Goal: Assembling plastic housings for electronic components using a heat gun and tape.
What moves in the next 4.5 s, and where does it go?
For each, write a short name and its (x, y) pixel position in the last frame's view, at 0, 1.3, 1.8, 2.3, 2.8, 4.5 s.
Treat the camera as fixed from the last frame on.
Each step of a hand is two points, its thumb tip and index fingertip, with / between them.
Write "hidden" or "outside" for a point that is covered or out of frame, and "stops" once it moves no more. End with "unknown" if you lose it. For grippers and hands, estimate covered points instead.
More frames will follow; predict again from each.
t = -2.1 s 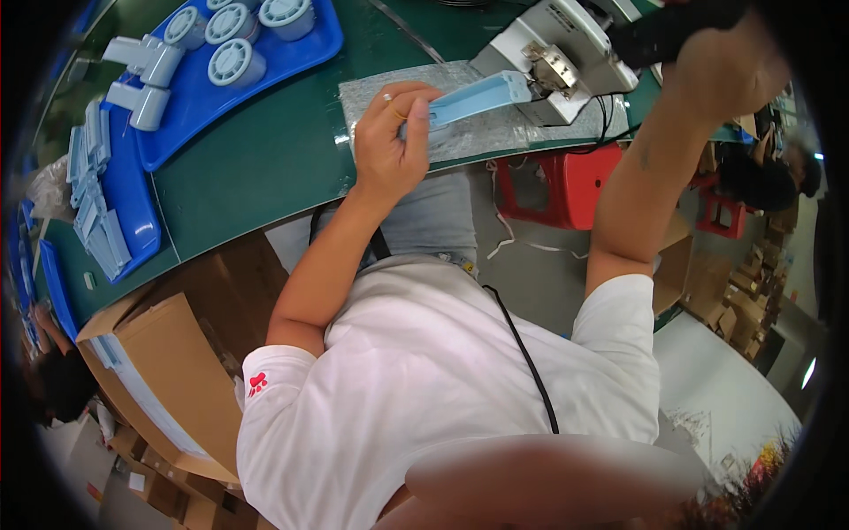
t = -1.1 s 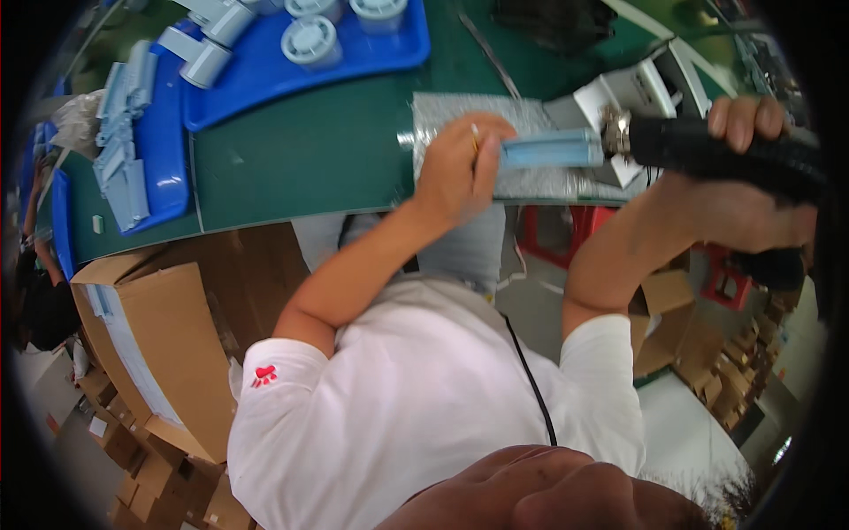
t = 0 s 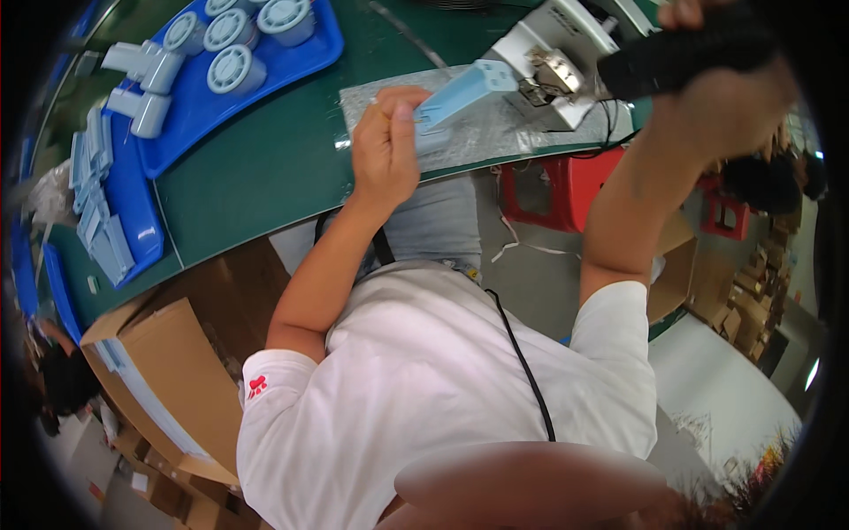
black electric screwdriver: (679, 56) hidden hidden (642, 49) (626, 46) (694, 139)
light blue fan housing with handle: (448, 101) (443, 100) (453, 103) (464, 111) hidden hidden

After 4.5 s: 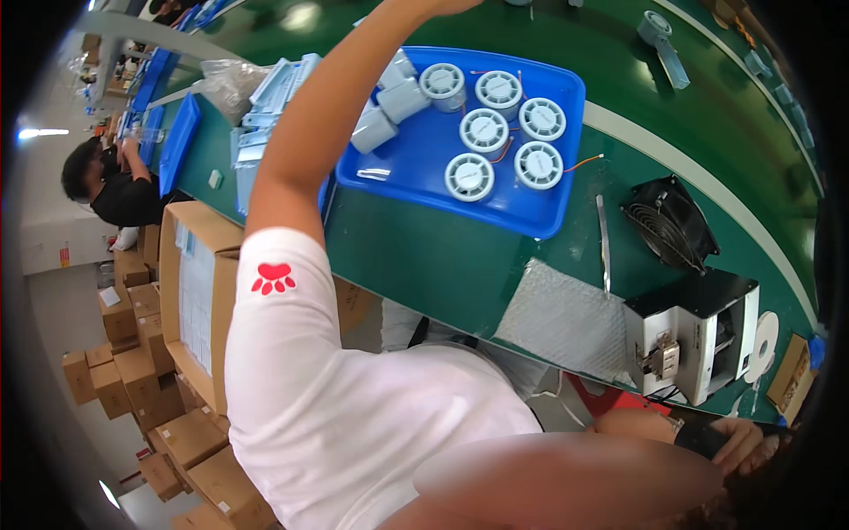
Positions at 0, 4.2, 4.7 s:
black electric screwdriver: (710, 440) (722, 481) (723, 412)
light blue fan housing with handle: (371, 129) (569, 365) (572, 313)
left hand: outside (575, 338)/(583, 323) (561, 262)/(577, 288)

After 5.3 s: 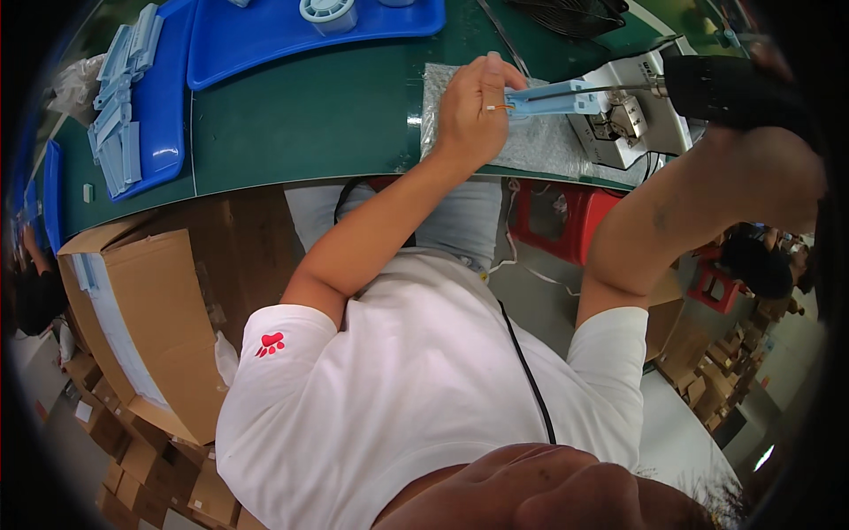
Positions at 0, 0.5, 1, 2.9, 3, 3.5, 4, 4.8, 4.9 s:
black electric screwdriver: (730, 90) (695, 95) (701, 108) (735, 119) (741, 123) (748, 197) (716, 135) (713, 151) (711, 149)
light blue fan housing with handle: (541, 99) (545, 105) (546, 107) (506, 86) (510, 88) (553, 131) (558, 111) (563, 120) (566, 117)
left hand: (491, 59)/(516, 90) (491, 59)/(517, 92) (493, 60)/(517, 93) (501, 99)/(513, 67) (505, 100)/(515, 71) (522, 102)/(541, 103) (516, 86)/(526, 93) (516, 97)/(530, 102) (518, 94)/(531, 100)

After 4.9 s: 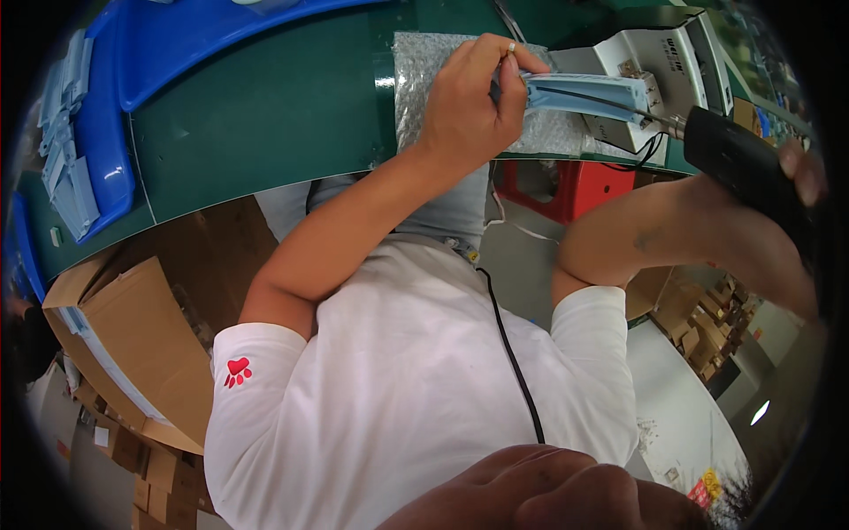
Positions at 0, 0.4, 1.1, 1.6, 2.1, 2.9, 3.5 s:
black electric screwdriver: (743, 162) (779, 265) (715, 222) (739, 224) (755, 243) (768, 131) (729, 107)
light blue fan housing with handle: (570, 94) (531, 27) hidden hidden hidden hidden hidden
light blue fan housing with handle: outside outside outside outside outside (477, 76) (516, 106)
round light blue fan head: hidden hidden hidden outside (189, 25) stops
left hand: (512, 66)/(529, 73) outside/(487, 3) unknown

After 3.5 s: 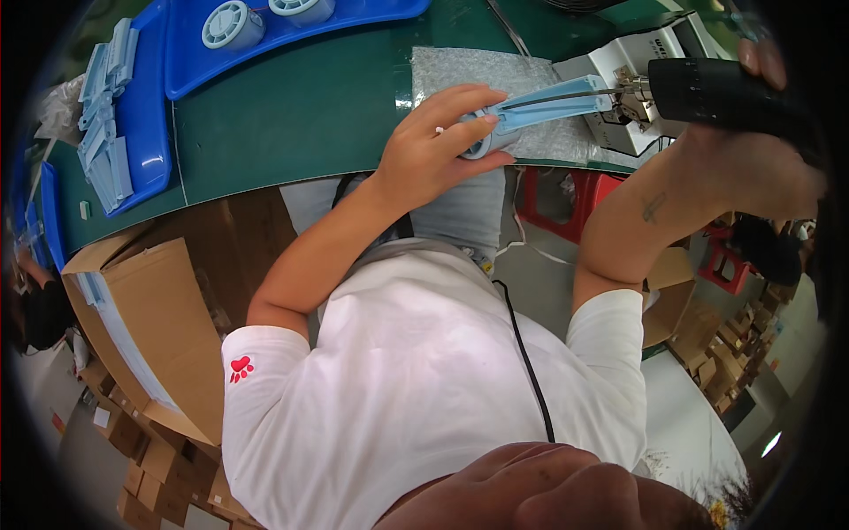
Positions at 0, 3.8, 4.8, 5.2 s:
black electric screwdriver: (719, 95) (738, 171) (719, 133) (737, 109)

